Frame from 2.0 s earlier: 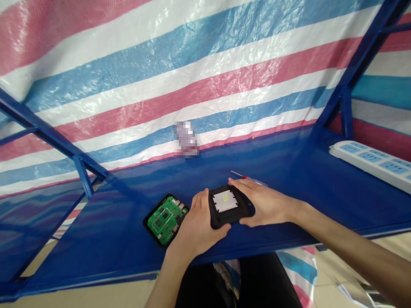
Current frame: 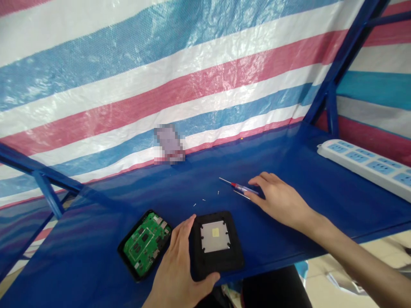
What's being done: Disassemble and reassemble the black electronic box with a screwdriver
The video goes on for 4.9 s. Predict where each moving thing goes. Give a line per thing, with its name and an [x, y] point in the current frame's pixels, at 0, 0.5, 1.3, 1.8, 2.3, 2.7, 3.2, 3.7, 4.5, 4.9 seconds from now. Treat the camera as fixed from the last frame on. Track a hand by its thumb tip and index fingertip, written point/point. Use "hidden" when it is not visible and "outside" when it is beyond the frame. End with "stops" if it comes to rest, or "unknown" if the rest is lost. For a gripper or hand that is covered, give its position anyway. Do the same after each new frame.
clear purple screwdriver with red collar: [241, 187] [251, 173] [206, 204] [202, 207] [199, 213] [196, 217] [198, 218] [197, 218] [203, 212] [201, 215]
left hand: [202, 264]/[194, 217] [201, 268]/[192, 220] [212, 266]/[199, 219] [210, 267]/[199, 219] [211, 266]/[198, 219] [212, 267]/[199, 220] stops
right hand: [248, 190]/[250, 186] [251, 164]/[253, 167] [219, 197]/[222, 185] [219, 203]/[217, 190] [216, 214]/[213, 199] [219, 216]/[207, 202] [219, 219]/[209, 205] [214, 219]/[207, 205] [221, 213]/[213, 195] [216, 213]/[209, 197]

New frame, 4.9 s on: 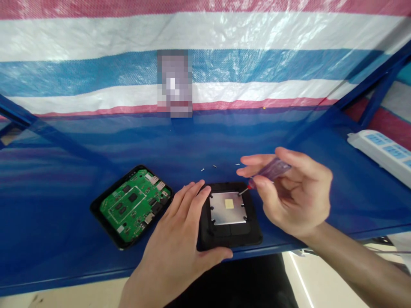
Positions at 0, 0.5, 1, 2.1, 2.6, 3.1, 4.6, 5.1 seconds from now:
clear purple screwdriver with red collar: [265, 175] [263, 175] [264, 180] [267, 183] [268, 183] [267, 183] [270, 195] [272, 198]
right hand: [252, 180]/[278, 148] [251, 182]/[275, 155] [247, 187]/[280, 155] [253, 186]/[282, 160] [265, 181]/[295, 158] [262, 190]/[289, 165] [257, 197]/[282, 177] [260, 198]/[282, 179]

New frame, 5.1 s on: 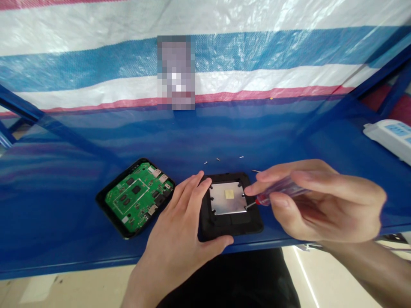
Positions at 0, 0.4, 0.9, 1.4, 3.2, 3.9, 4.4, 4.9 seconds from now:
clear purple screwdriver with red collar: [277, 192] [271, 198] [273, 201] [274, 200] hidden [278, 200] [284, 204] [283, 202]
right hand: [265, 192]/[290, 170] [268, 225]/[275, 185] [269, 210]/[279, 190] [281, 209]/[262, 194] unknown

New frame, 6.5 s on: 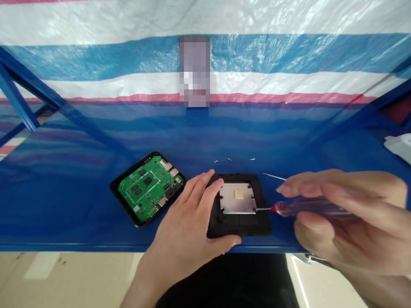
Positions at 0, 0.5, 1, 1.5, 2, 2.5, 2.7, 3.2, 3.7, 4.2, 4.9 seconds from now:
clear purple screwdriver with red collar: [303, 208] [301, 200] [300, 201] [299, 201] [301, 200] [300, 190] [299, 186] [234, 182] [228, 183] [223, 192] [228, 187]
left hand: [228, 231]/[222, 184] [228, 230]/[224, 183] [229, 234]/[222, 185] [230, 233]/[222, 184] [231, 233]/[222, 183] [231, 235]/[222, 185] [233, 236]/[222, 185] [236, 241]/[220, 204] [238, 241]/[221, 199] [237, 240]/[225, 192] [235, 237]/[226, 199]
right hand: [294, 207]/[322, 182] [281, 198]/[338, 166] unknown

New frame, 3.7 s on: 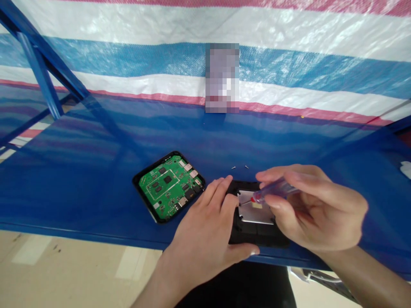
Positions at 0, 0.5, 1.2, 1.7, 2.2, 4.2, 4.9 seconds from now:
clear purple screwdriver with red collar: [270, 191] [265, 199] [268, 195] [266, 200] [267, 201] [266, 203] [261, 199]
right hand: [263, 194]/[274, 169] [254, 212]/[264, 193] [264, 201]/[269, 177] [268, 204]/[267, 186] [262, 204]/[262, 188] [275, 208]/[276, 193] [268, 206]/[268, 189]

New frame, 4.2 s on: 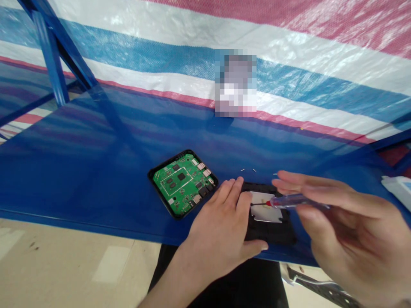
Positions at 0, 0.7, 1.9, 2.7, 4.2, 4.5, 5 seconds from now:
clear purple screwdriver with red collar: [286, 202] [281, 198] [283, 199] [291, 202] [304, 200] [305, 200] [350, 200]
left hand: [265, 246]/[250, 199] [267, 245]/[250, 199] [264, 244]/[250, 199] [262, 239]/[249, 197] [260, 241]/[250, 200] stops
right hand: [294, 207]/[298, 193] [287, 205]/[293, 189] [290, 208]/[292, 191] [285, 207]/[290, 190] [293, 205]/[308, 180] [293, 205]/[319, 184] [349, 204]/[403, 201]

